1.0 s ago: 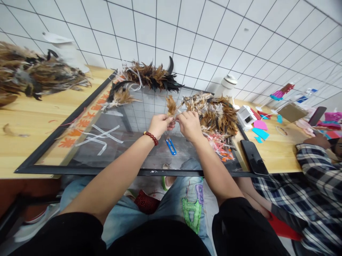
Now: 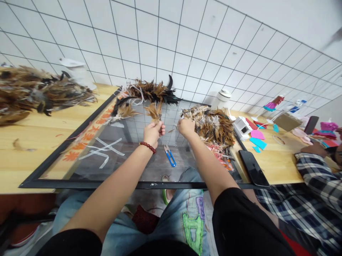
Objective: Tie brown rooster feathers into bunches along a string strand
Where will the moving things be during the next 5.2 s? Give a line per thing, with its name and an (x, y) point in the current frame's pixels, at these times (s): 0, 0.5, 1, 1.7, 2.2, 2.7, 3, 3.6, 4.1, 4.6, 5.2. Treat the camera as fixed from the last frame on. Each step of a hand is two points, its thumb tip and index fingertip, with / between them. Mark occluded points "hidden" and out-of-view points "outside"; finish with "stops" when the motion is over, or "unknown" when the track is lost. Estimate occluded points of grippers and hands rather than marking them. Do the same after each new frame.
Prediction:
small brown feather bunch: (155, 113) (169, 122) (157, 115) (164, 119) (164, 118) (156, 114) (158, 114) (172, 123) (165, 118) (161, 115) (162, 116)
left hand: (163, 121)/(163, 123) (175, 131)/(173, 134) (165, 123)/(165, 125) (170, 127)/(170, 129) (171, 127)/(171, 129) (164, 122)/(164, 124) (165, 124)/(165, 125) (173, 133)/(173, 135) (170, 127)/(170, 129) (167, 125)/(167, 126) (168, 125)/(168, 127)
right hand: (179, 123)/(179, 123) (177, 131)/(175, 131) (183, 129)/(182, 128) (181, 126)/(180, 124) (176, 125)/(178, 129) (174, 131)/(172, 129) (172, 131)/(172, 131) (178, 128)/(177, 127) (188, 129)/(187, 129) (184, 128)/(181, 128) (174, 138)/(172, 138)

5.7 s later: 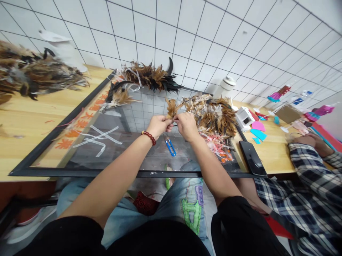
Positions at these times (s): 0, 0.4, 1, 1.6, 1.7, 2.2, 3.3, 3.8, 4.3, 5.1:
small brown feather bunch: (172, 110) (172, 107) (165, 103) (169, 107) (165, 106) (170, 108) (155, 98) (165, 107) (159, 101) (166, 109)
left hand: (174, 121)/(173, 122) (173, 118)/(172, 121) (172, 115)/(171, 117) (176, 118)/(173, 121) (174, 117)/(172, 121) (176, 119)/(174, 123) (165, 107)/(164, 112) (171, 117)/(167, 121) (166, 111)/(164, 116) (168, 120)/(165, 124)
right hand: (175, 120)/(174, 120) (181, 116)/(179, 114) (181, 115)/(180, 117) (183, 109)/(184, 112) (180, 112)/(180, 113) (179, 113)/(179, 118) (179, 119)/(178, 119) (169, 118)/(170, 120) (174, 118)/(175, 118) (169, 116)/(170, 118)

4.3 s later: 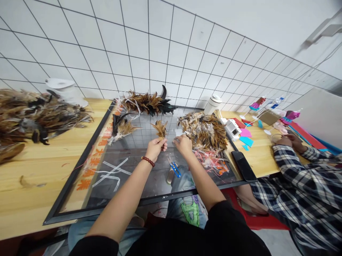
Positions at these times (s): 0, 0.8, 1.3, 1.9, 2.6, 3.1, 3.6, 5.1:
small brown feather bunch: (161, 130) (168, 136) (163, 132) (159, 131) (171, 140) (169, 137) (170, 145) (165, 189)
loose tuft of brown and white feathers: hidden hidden (192, 141) (177, 146) (179, 146) stops
left hand: (168, 138)/(167, 141) (171, 145)/(168, 148) (168, 141)/(168, 143) (167, 138)/(166, 141) (174, 151)/(172, 154) (172, 143)/(170, 148) (172, 142)/(171, 145) (175, 163)/(171, 171)
right hand: (175, 140)/(175, 139) (172, 143)/(172, 142) (192, 139)/(194, 139) (186, 141)/(183, 140) (172, 148)/(172, 149) (178, 134)/(178, 134) (175, 142)/(173, 145) (174, 166)/(167, 159)

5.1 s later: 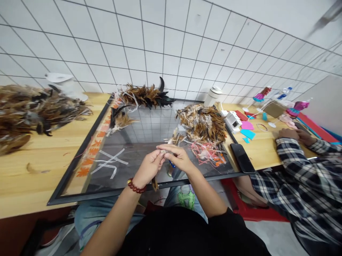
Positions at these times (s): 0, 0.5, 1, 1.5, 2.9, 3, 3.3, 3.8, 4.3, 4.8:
small brown feather bunch: (156, 178) (165, 168) (158, 163) (162, 160) (155, 158) (154, 158) (151, 144) (150, 147) (154, 148) (156, 147)
white tying string: hidden hidden hidden (176, 141) (166, 149) (168, 151) (185, 166) stops
left hand: (167, 153)/(164, 161) (173, 150)/(171, 156) (165, 146)/(164, 150) (169, 141)/(170, 147) (162, 142)/(162, 147) (161, 141)/(160, 146) (155, 130)/(153, 133) (151, 131)/(151, 135) (155, 130)/(156, 136) (157, 131)/(158, 138)
right hand: (166, 155)/(159, 149) (178, 143)/(176, 144) (190, 140)/(188, 140) (182, 140)/(179, 132) (173, 150)/(171, 152) (177, 153)/(175, 156) (193, 151)/(190, 151) (173, 127)/(178, 132) (167, 127)/(168, 128) (159, 131)/(160, 133)

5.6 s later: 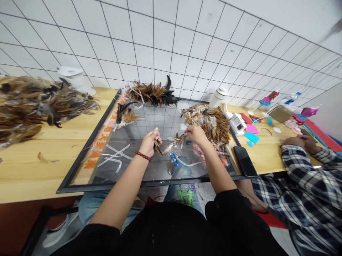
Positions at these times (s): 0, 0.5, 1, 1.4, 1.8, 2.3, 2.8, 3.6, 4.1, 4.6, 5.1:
small brown feather bunch: (157, 146) (157, 147) (159, 146) (159, 147) (157, 148) (159, 146) (157, 150) (155, 146) (170, 143) (171, 146) (172, 151)
white tying string: (188, 164) (188, 164) (188, 164) (188, 164) (188, 164) (188, 164) (188, 164) (183, 163) (176, 142) (176, 142) (175, 147)
left hand: (159, 129)/(158, 135) (161, 131)/(159, 136) (161, 129)/(161, 135) (163, 130)/(162, 136) (160, 129)/(160, 135) (160, 129)/(160, 136) (163, 130)/(163, 137) (159, 129)/(159, 135) (174, 143)/(172, 147) (174, 144)/(174, 148) (175, 150)/(174, 154)
right hand: (187, 133)/(184, 133) (176, 130)/(177, 132) (164, 133)/(164, 133) (166, 130)/(165, 128) (169, 141)/(167, 137) (165, 130)/(167, 131) (161, 133)/(163, 132) (185, 163)/(186, 164) (178, 143)/(177, 144) (175, 144)/(175, 144) (174, 142)/(173, 145)

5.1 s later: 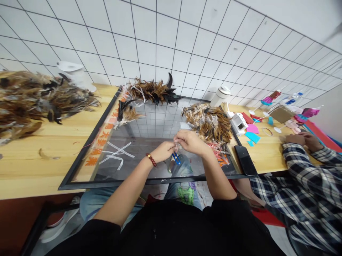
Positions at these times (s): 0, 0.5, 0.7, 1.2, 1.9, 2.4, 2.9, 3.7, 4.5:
small brown feather bunch: (174, 149) (168, 156) (167, 159) (167, 156) (166, 155) (170, 157) (171, 162) (166, 144) (172, 143)
white tying string: (176, 146) (176, 142) (178, 144) (178, 140) (177, 140) (179, 141) (175, 138) (169, 133) (174, 135)
left hand: (177, 149)/(176, 153) (178, 144)/(175, 149) (177, 145)/(175, 151) (178, 143)/(177, 148) (177, 143)/(174, 149) (178, 145)/(177, 152) (176, 149)/(177, 150) (167, 130)/(169, 134) (172, 137)/(173, 139)
right hand: (177, 141)/(175, 143) (178, 144)/(173, 138) (176, 149)/(171, 140) (178, 143)/(177, 141) (174, 138)/(174, 142) (177, 139)/(177, 143) (176, 140)/(177, 144) (169, 137)/(168, 136) (174, 134)/(175, 137)

